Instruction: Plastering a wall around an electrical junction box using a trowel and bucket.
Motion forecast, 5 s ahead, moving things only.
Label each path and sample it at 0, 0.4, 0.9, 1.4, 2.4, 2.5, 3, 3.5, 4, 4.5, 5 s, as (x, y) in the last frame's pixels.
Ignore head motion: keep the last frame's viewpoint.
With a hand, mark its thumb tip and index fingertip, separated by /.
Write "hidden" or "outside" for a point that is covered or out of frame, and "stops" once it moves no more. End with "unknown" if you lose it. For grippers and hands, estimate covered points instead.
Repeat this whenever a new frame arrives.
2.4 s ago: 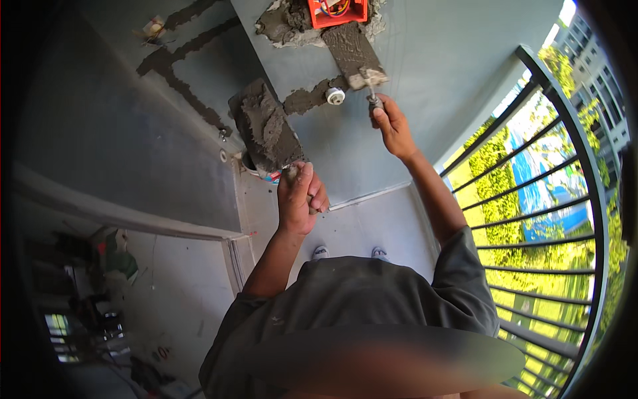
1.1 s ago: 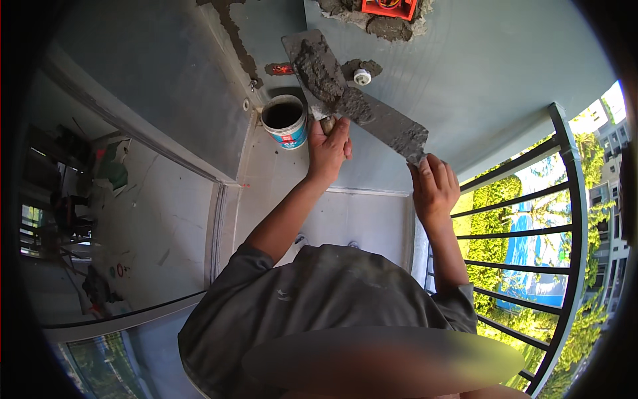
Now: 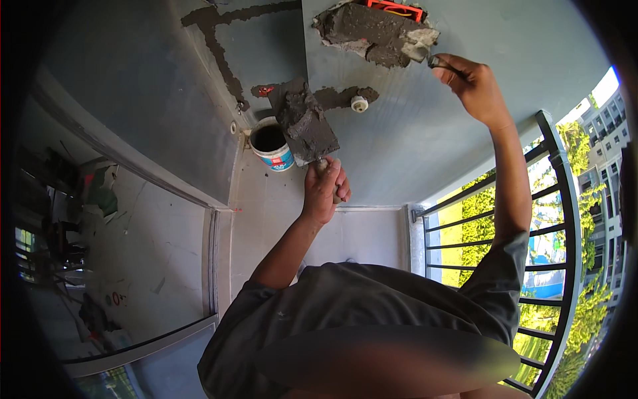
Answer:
wide rectangular trowel: (305, 125) (317, 111) (320, 108) (328, 99) (324, 98) (320, 98) (300, 110) (313, 106) (311, 134) (275, 137) (290, 147)
narrow wooden-handled trowel: (389, 33) (416, 70) (374, 130) (383, 38) outside (398, 12) (372, 27) outside (335, 123) (401, 113) (372, 14)
left hand: (336, 161)/(332, 163) (343, 153)/(337, 156) (338, 147)/(329, 140) (356, 141)/(348, 144) (359, 133)/(353, 139) (357, 134)/(352, 140) (335, 143)/(328, 149) (343, 145)/(335, 150) (332, 175)/(326, 175) (295, 183)/(295, 185) (303, 196)/(298, 201)
right hand: (435, 72)/(437, 60) (447, 136)/(449, 117) (391, 172)/(400, 163) (431, 88)/(430, 70) (471, 47)/(468, 27) (447, 72)/(449, 51) (421, 67)/(421, 50) (448, 42)/(452, 24) (397, 150)/(379, 163) (437, 170)/(436, 155) (440, 51)/(434, 39)

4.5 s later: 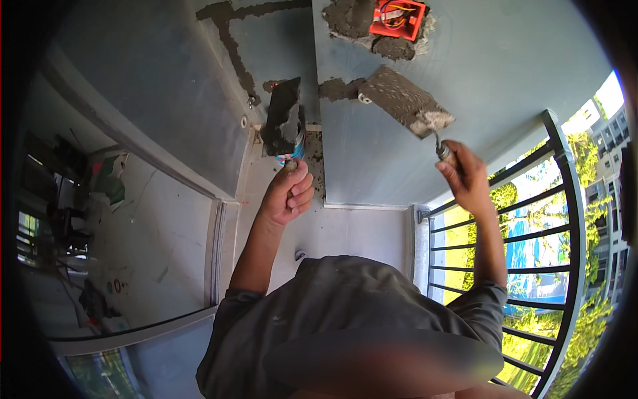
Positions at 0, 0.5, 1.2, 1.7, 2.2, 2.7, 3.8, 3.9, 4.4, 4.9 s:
wide rectangular trowel: (285, 122) (299, 133) (308, 132) (309, 139) (312, 139) (307, 142) (315, 143) (318, 142) (318, 150) (331, 145)
narrow wooden-handled trowel: (408, 103) (378, 5) (397, 1) (422, 3) (446, 8) (465, 14) (455, 13) (457, 13) (446, 8) (443, 9)
left hand: (302, 167)/(302, 169) (309, 181)/(304, 186) (312, 179)/(306, 183) (316, 186)/(308, 190) (320, 186)/(312, 191) (315, 189)/(309, 192) (324, 189)/(322, 191) (327, 189)/(325, 191) (332, 195)/(329, 198) (341, 192)/(341, 192)
right hand: (442, 159)/(441, 146) (442, 39)/(437, 29) (458, 43)/(456, 24) (483, 8)/outside (477, 46)/(475, 23) (487, 42)/(490, 22) (494, 40)/(494, 20) (492, 38)/(492, 18) (482, 36)/(481, 18) (478, 40)/(477, 21)

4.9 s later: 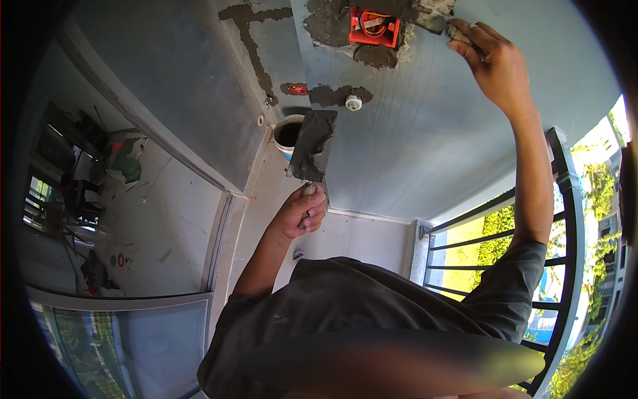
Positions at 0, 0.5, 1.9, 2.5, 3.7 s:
wide rectangular trowel: (313, 150) (303, 152) (321, 134) (276, 134) (232, 143)
narrow wooden-handled trowel: (417, 12) (429, 8) (379, 63) (411, 34) (322, 68)
left hand: (318, 195)/(318, 195) (314, 195)/(311, 197) (343, 171)/(341, 175) (297, 166)/(293, 173) (251, 173)/(247, 172)
right hand: (456, 42)/(456, 22) (460, 43)/(462, 21) (415, 127)/(421, 105) (429, 105)/(431, 99) (291, 107)/(291, 103)

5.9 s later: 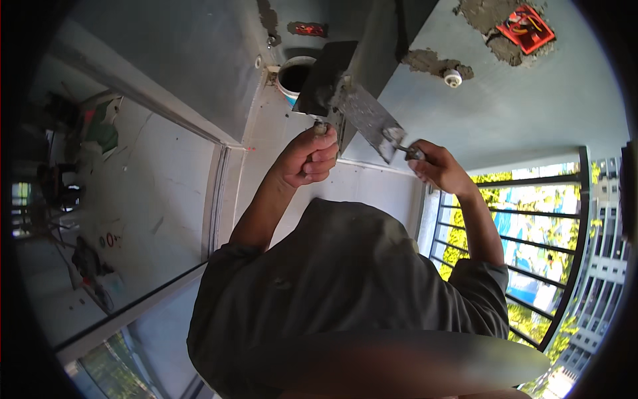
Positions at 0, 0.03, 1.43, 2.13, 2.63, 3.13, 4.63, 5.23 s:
wide rectangular trowel: (325, 83) (323, 79) (319, 68) (315, 35) (368, 104) (327, 120) (369, 125) (416, 116)
narrow wooden-handled trowel: (372, 120) (381, 123) (409, 91) (401, 100) (488, 116) (464, 56) (540, 101) (439, 147)
left hand: (331, 134)/(325, 141) (328, 132)/(324, 138) (338, 124)/(330, 125) (350, 86)/(340, 75) (371, 146)/(368, 136) (336, 160)/(333, 151) (372, 168)/(369, 170) (408, 167)/(405, 166)
right hand: (410, 161)/(410, 162) (413, 158)/(412, 159) (427, 143)/(415, 145) (422, 158)/(431, 146) (474, 154)/(488, 152) (457, 98)/(448, 99) (544, 141)/(548, 142) (466, 178)/(454, 186)

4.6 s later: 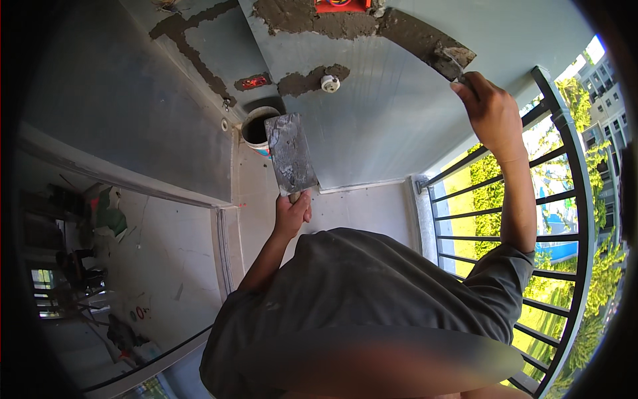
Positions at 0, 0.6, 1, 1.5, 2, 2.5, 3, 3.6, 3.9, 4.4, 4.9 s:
wide rectangular trowel: (291, 158) (313, 134) (293, 145) (321, 151) (333, 133) (277, 85) (343, 146) (291, 164) (288, 165) (297, 169) (295, 170)
narrow wooden-handled trowel: (430, 46) (356, 151) (381, 95) (392, 100) (383, 155) (357, 147) (409, 86) (430, 26) (421, 43) (424, 3) (459, 9)
left hand: (308, 194)/(306, 197) (322, 183)/(320, 183) (311, 189)/(310, 190) (331, 193)/(328, 195) (340, 181)/(334, 184) (317, 129)/(303, 113) (331, 175)/(324, 165) (303, 196)/(298, 190) (300, 199)/(295, 192) (304, 203)/(300, 196) (305, 204)/(301, 198)
right hand: (456, 86)/(468, 85) (396, 169)/(391, 182) (393, 153)/(400, 137) (399, 155)/(406, 141) (415, 186)/(402, 190) (391, 186)/(393, 176) (423, 141)/(433, 126) (473, 62)/(475, 56) (465, 88)/(471, 76) (473, 36)/(483, 35) (508, 40)/(512, 44)

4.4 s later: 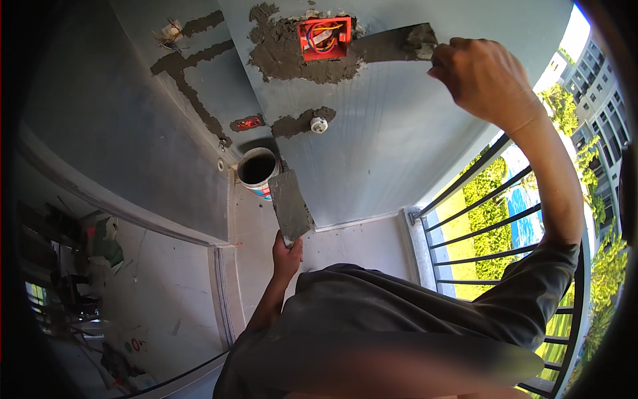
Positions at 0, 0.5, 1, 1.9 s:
wide rectangular trowel: (291, 207) (289, 209) (282, 209) (244, 228)
narrow wooden-handled trowel: (396, 45) (429, 44) (356, 89) (295, 92)
left hand: (299, 239)/(295, 233) (300, 240)/(296, 235) (299, 239)/(297, 245) (264, 252)/(260, 257)
right hand: (440, 69)/(450, 66) (475, 66)/(480, 68) (364, 135)/(350, 137) (286, 125)/(268, 124)

